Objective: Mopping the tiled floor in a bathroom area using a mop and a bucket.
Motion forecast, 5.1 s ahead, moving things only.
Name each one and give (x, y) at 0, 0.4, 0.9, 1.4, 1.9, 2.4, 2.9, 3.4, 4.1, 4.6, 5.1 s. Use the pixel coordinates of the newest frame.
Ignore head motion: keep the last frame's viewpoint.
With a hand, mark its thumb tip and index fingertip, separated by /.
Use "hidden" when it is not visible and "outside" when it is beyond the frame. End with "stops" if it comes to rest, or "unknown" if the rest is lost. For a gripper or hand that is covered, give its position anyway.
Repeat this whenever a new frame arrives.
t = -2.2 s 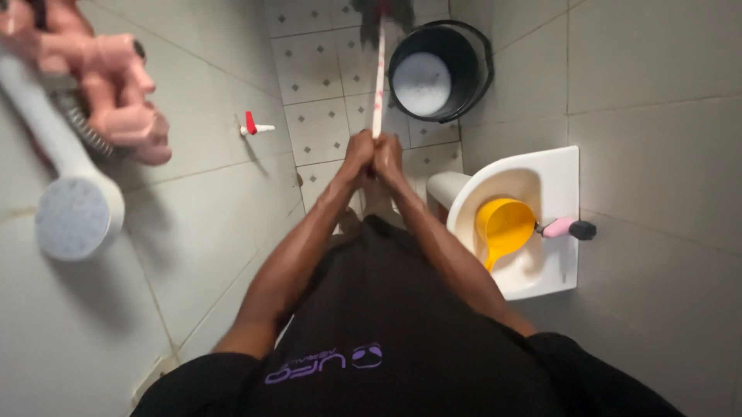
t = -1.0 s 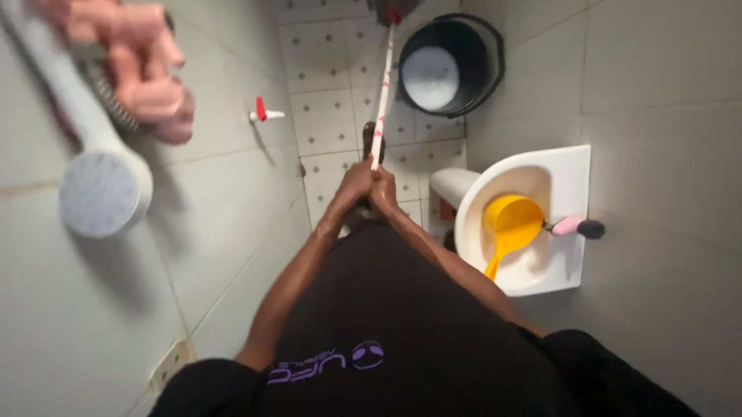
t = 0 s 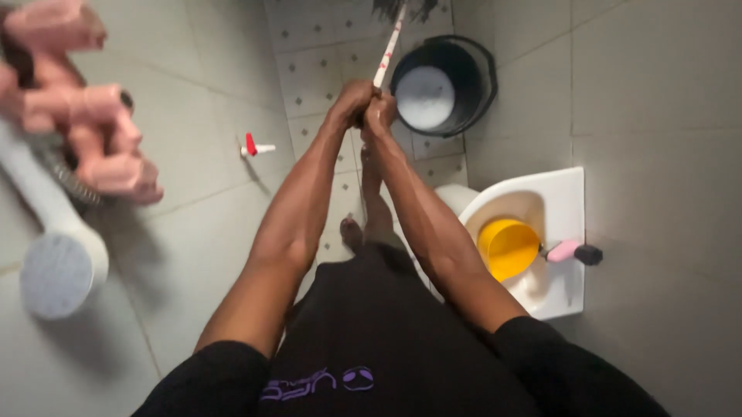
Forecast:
string mop with white and red handle: (391, 47) (409, 4) (385, 74) (379, 175) (377, 88) outside (381, 46) (371, 149) (382, 79) outside (381, 33)
left hand: (377, 90)/(378, 98) (402, 39)/(403, 50) (375, 145)/(379, 147) (399, 248)/(402, 249) (382, 157)/(382, 165) (382, 26)/(388, 36) (376, 118)/(375, 114) (377, 215)/(374, 211) (374, 124)/(376, 135) (399, 20)/(406, 31) (370, 84)/(372, 85)
right hand: (377, 96)/(364, 100) (394, 47)/(387, 61) (371, 142)/(366, 146) (395, 253)/(389, 250) (373, 154)/(368, 161) (376, 12)/(372, 27) (368, 108)/(366, 116) (370, 226)/(363, 225) (366, 123)/(359, 130) (389, 1)/(385, 16) (365, 89)/(365, 94)

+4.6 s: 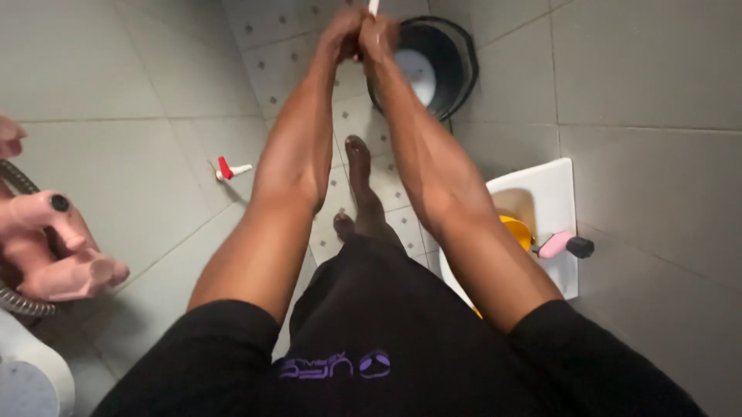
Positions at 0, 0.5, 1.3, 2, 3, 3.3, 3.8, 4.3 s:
string mop with white and red handle: (374, 6) (363, 47) (356, 168) (338, 27) (348, 124) (340, 174) (338, 98) outside
left hand: (380, 41)/(388, 50) (354, 102)/(357, 103) (367, 228)/(368, 231) (338, 55)/(346, 60) (359, 199)/(355, 185) (355, 230)/(351, 228) (349, 170)/(339, 167) outside
right hand: (368, 15)/(365, 30) (349, 104)/(350, 108) (358, 244)/(353, 244) (334, 54)/(323, 65) (350, 206)/(344, 203) (353, 246)/(341, 245) (335, 173)/(327, 179) outside

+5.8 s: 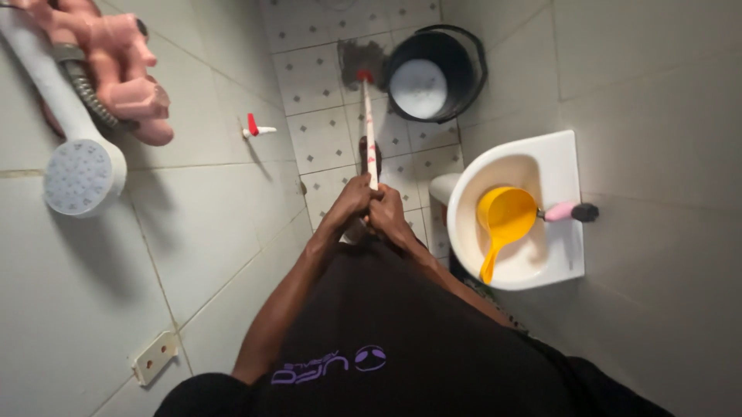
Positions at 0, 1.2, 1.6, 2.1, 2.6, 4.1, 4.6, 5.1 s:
string mop with white and red handle: (370, 125) outside (384, 117) (374, 152) (395, 24) (383, 182) (381, 70) outside
left hand: (380, 191)/(376, 191) (373, 49)/(380, 42) (392, 188)/(386, 171) (382, 204)/(379, 202) (386, 65)/(392, 77) (410, 241)/(401, 244) (384, 129)/(386, 136) (370, 33)/(377, 32)
right hand: (370, 199)/(365, 194) (366, 51)/(363, 62) (388, 193)/(381, 190) (372, 208)/(369, 213) (381, 76)/(377, 75) (397, 249)/(393, 255) (381, 136)/(379, 131) (367, 32)/(363, 28)

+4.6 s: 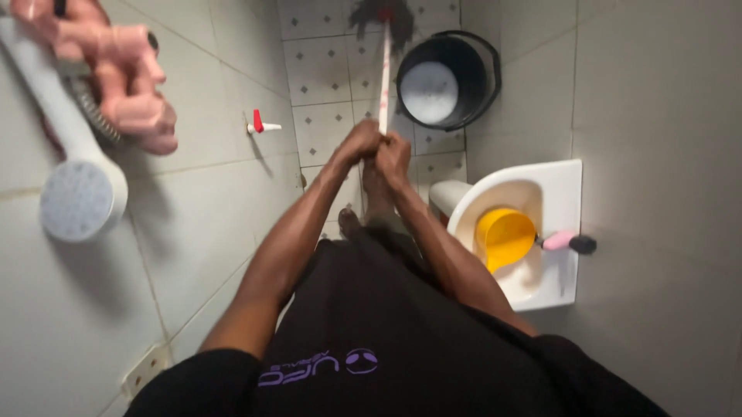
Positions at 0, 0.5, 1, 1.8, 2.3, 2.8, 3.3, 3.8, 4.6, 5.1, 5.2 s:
string mop with white and red handle: (385, 73) outside (383, 36) (374, 155) (398, 44) (394, 21) (386, 123) (384, 178) (399, 6) (395, 30) (392, 53)
left hand: (381, 133)/(383, 139) (377, 33)/(384, 32) (378, 95)/(382, 83) (381, 212)/(381, 216) (388, 73)/(395, 85) (384, 40)/(394, 44) (384, 188)/(390, 180) (396, 232)/(394, 242) (388, 33)/(394, 41) (385, 65)/(392, 75) (381, 105)/(389, 98)
right hand: (378, 139)/(376, 135) (374, 31)/(370, 27) (368, 89)/(369, 88) (369, 217)/(362, 211) (389, 78)/(382, 78) (380, 44)/(378, 45) (381, 188)/(379, 186) (387, 238)/(376, 232) (388, 34)/(381, 36) (384, 73)/(380, 79) (377, 109)/(376, 108)

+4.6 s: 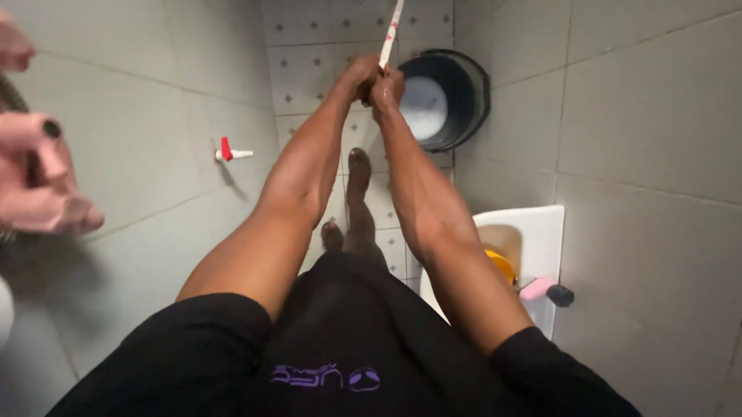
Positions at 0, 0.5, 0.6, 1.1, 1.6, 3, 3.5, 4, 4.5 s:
string mop with white and red handle: (392, 32) (387, 58) (382, 82) (358, 224) (357, 192) (361, 135) (362, 208) (375, 117) (361, 31)
left hand: (379, 58)/(385, 66) (373, 95)/(381, 105) (366, 138)/(375, 129) (368, 284)/(368, 280) (355, 253)/(352, 256) (351, 204)/(357, 189) (370, 261)/(368, 263) (380, 166)/(379, 172) (360, 56)/(368, 59)
right hand: (378, 64)/(371, 64) (372, 102)/(369, 106) (363, 139)/(362, 137) (359, 297)/(353, 289) (353, 258)/(344, 252) (345, 210)/(349, 195) (359, 281)/(353, 274) (366, 176)/(361, 175) (351, 56)/(346, 56)

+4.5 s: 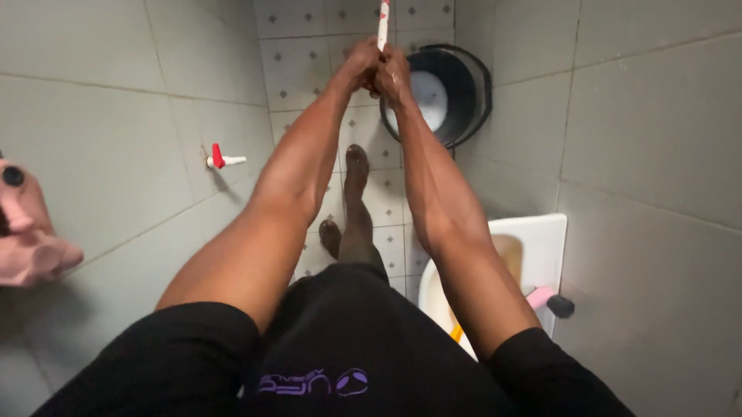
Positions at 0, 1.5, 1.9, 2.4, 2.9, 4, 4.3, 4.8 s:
string mop with white and red handle: (384, 23) (386, 153) (417, 56) (405, 47) (381, 152) (409, 93) (391, 43) (385, 100)
left hand: (380, 48)/(389, 51) (375, 202)/(365, 200) (405, 73)/(412, 82) (400, 65)/(406, 67) (380, 232)/(386, 217) (405, 125)/(402, 135) (385, 45)/(394, 57) (378, 153)/(382, 155)
right hand: (375, 52)/(368, 52) (364, 209)/(355, 209) (405, 68)/(396, 74) (408, 61)/(389, 71) (375, 228)/(371, 225) (398, 123)/(390, 127) (385, 39)/(387, 49) (383, 141)/(376, 148)

